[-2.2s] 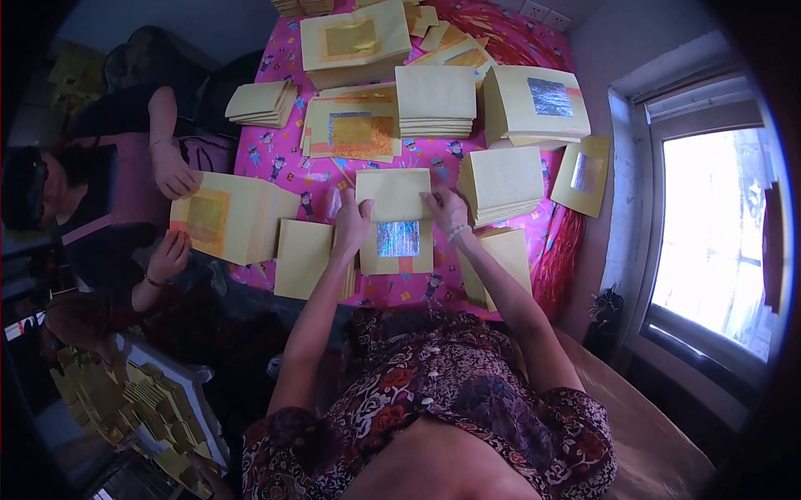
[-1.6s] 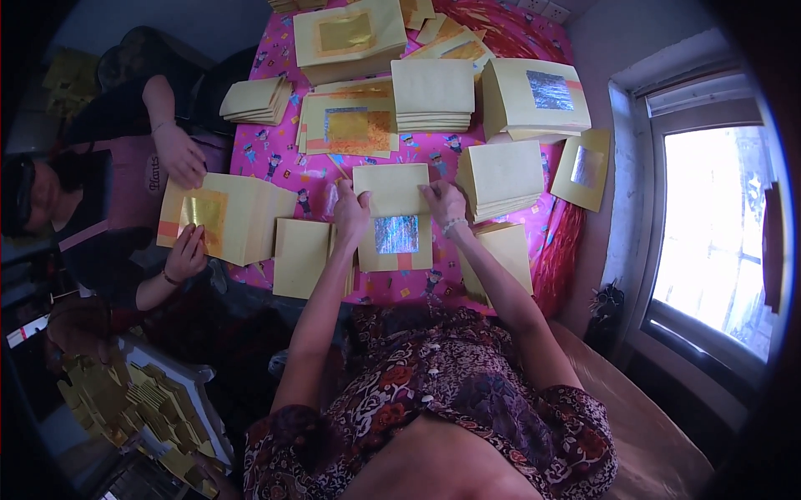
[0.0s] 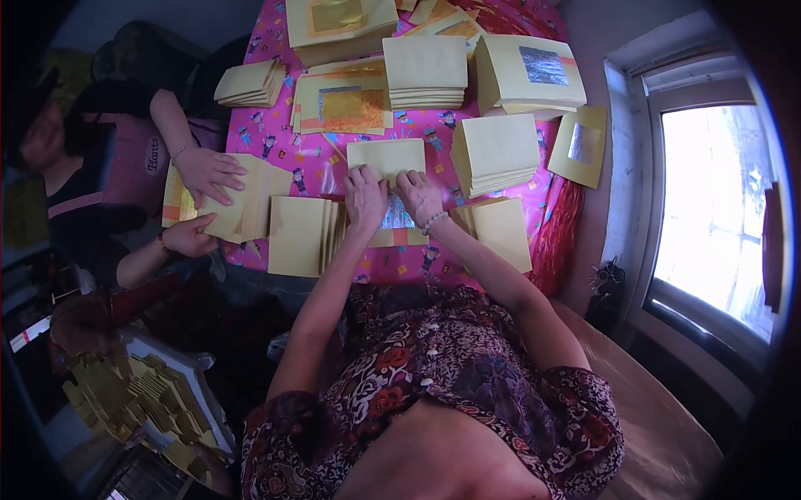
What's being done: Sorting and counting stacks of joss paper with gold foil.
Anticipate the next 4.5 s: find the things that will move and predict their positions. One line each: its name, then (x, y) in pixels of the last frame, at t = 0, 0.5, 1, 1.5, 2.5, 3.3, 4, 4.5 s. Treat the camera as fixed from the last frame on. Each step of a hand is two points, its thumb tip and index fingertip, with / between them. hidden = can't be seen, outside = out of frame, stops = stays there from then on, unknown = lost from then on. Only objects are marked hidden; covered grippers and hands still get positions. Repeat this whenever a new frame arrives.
folded yellow joss paper bundle: (386, 161) (386, 165) (387, 165) (386, 164) (386, 95) (421, 68) stops
left hand: (384, 183)/(365, 169) (385, 189)/(367, 179) (379, 188)/(368, 179) (376, 188)/(368, 180) (342, 115)/(345, 115) (376, 124)/(372, 119) (394, 120)/(391, 115) (394, 104)/(394, 100)
right hand: (396, 190)/(402, 183) (401, 190)/(408, 187) (401, 188)/(407, 180) (395, 194)/(398, 174) (420, 116)/(418, 108) (434, 88)/(434, 81) (431, 95)/(428, 82) (429, 96)/(426, 84)

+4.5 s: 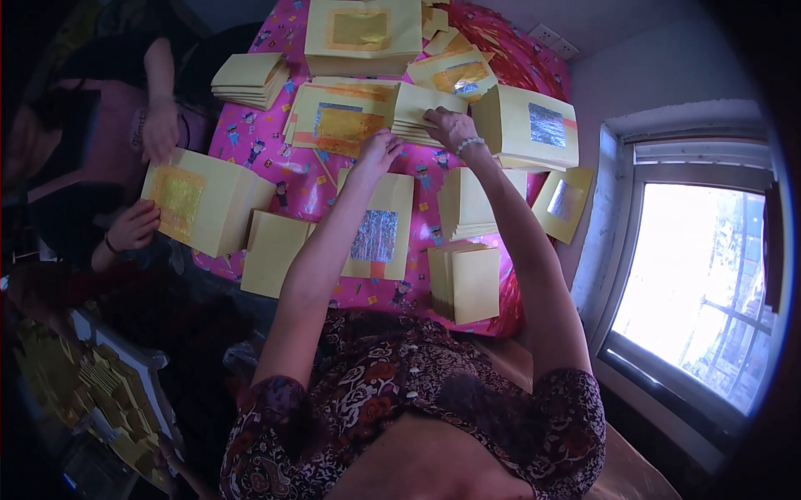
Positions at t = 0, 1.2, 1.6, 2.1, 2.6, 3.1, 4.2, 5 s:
folded yellow joss paper bundle: (425, 102) (428, 102) (429, 105) (430, 105) (430, 104) (431, 105) (472, 67) (312, 147)
left hand: (391, 132)/(391, 128) (378, 136)/(375, 128) (370, 145)/(371, 140) (376, 138)/(377, 134) (376, 138)/(380, 134) (381, 128)/(382, 127) (417, 134)/(427, 116) (298, 162)/(294, 150)
right hand: (428, 131)/(427, 119) (419, 141)/(423, 116) (419, 138)/(419, 116) (417, 137)/(419, 117) (419, 136)/(419, 114) (421, 140)/(423, 115) (485, 90)/(488, 84) (364, 188)/(375, 160)

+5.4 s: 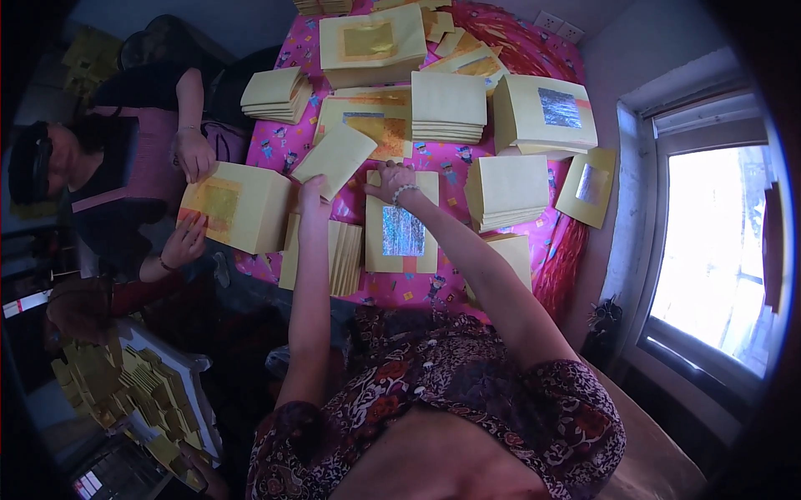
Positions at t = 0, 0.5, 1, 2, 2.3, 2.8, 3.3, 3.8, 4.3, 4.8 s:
folded yellow joss paper bundle: (334, 160) (330, 171) (327, 172) (334, 176) stops
stack of folded yellow joss paper: (503, 262) (503, 262) (503, 262) (503, 262) (503, 262) (503, 262) (497, 266) (486, 258) (489, 256) (501, 269)
left hand: (322, 174)/(318, 167) (324, 181)/(312, 176) (317, 187)/(300, 189) (428, 135)/(430, 120) (425, 133)/(425, 115) (424, 209)/(420, 185) (487, 272)/(454, 247) (480, 260)/(456, 246) (447, 275)/(436, 250) (394, 271)/(395, 253)
right hand: (363, 191)/(383, 168) (361, 192)/(379, 169) (361, 180)/(377, 159) (446, 124)/(460, 106) (444, 119)/(459, 103) (474, 121)/(482, 105) (507, 258)/(523, 239) (494, 259)/(503, 244) (502, 256)/(509, 244) (458, 270)/(464, 253)

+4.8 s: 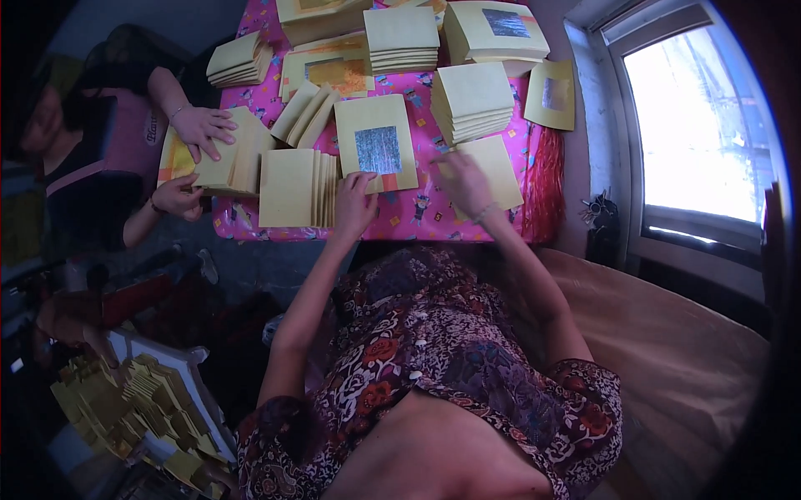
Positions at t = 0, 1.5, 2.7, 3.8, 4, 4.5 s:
yellow joss paper bundle with silver foil: (376, 142) (372, 144) (367, 132) (370, 127) stops
left hand: (374, 196)/(373, 176) (372, 194)/(369, 178) (349, 150)/(346, 141) (346, 128)/(335, 130) (344, 128)/(331, 126) (344, 128)/(338, 125)
right hand: (438, 179)/(441, 160) (399, 184)/(405, 178) (398, 132)/(404, 130) (398, 120)/(408, 128) stops

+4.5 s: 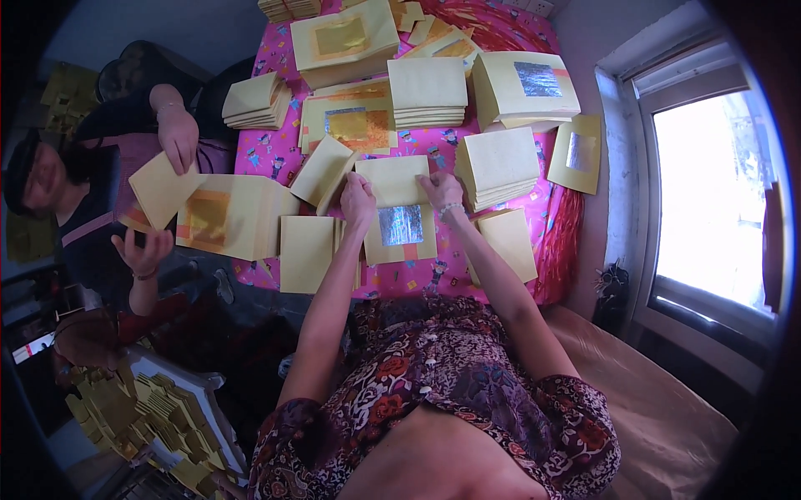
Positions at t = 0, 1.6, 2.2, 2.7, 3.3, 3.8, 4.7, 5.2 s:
folded yellow joss paper bundle: (322, 172) (322, 172) (322, 172) (322, 172) (322, 172) (322, 172) (344, 190) (337, 194)
yellow joss paper bundle with silver foil: (393, 181) (394, 178) (394, 179) (390, 179) (392, 171) (385, 149) (365, 137) (347, 145)
left hand: (366, 184)/(360, 181) (394, 197)/(374, 184) (396, 202)/(373, 185) (373, 192)/(363, 183) (378, 181)/(364, 181) (360, 174)/(348, 168) (343, 167)/(322, 154) (320, 163)/(313, 164)
right hand: (419, 177)/(430, 183) (404, 206)/(412, 201) (405, 205)/(412, 200) (403, 205)/(406, 192) (406, 197)/(411, 192) (410, 156)/(415, 145) (390, 136)/(391, 125) (370, 132)/(366, 124)

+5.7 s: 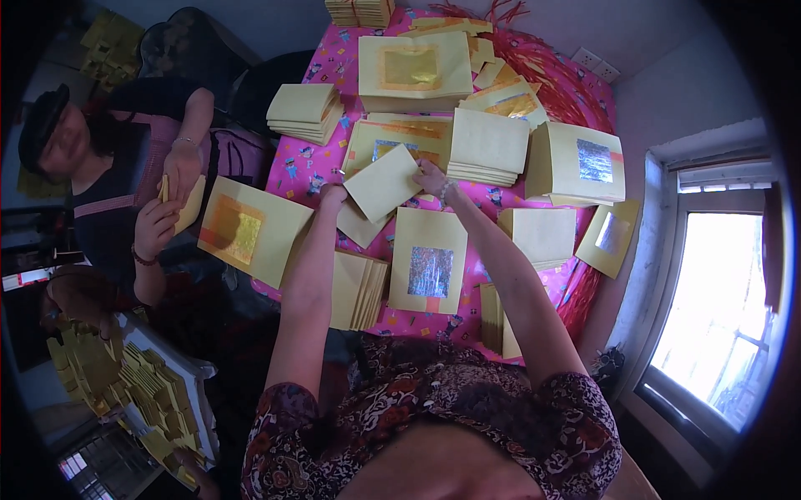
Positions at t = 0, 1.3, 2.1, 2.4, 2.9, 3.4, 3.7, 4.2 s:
folded yellow joss paper bundle: (360, 225) (362, 214) (364, 213) (370, 212) (361, 212) (369, 208) (366, 192) (432, 214)
yellow joss paper bundle with silver foil: (383, 182) (364, 209) (367, 210) (371, 209) (362, 210) (371, 206) (368, 190) (434, 212)
left hand: (346, 186)/(339, 187) (352, 166)/(342, 182) (371, 203)/(365, 192) (370, 200)/(362, 190) (369, 200)/(356, 187) (371, 197)/(354, 181) (365, 181)/(357, 167) (435, 203)/(428, 179)
right hand: (410, 177)/(409, 167) (386, 194)/(383, 180) (389, 199)/(402, 181) (389, 198)/(397, 183) (386, 198)/(394, 182) (404, 195)/(405, 182) (427, 205)/(435, 190) (456, 213)/(464, 197)

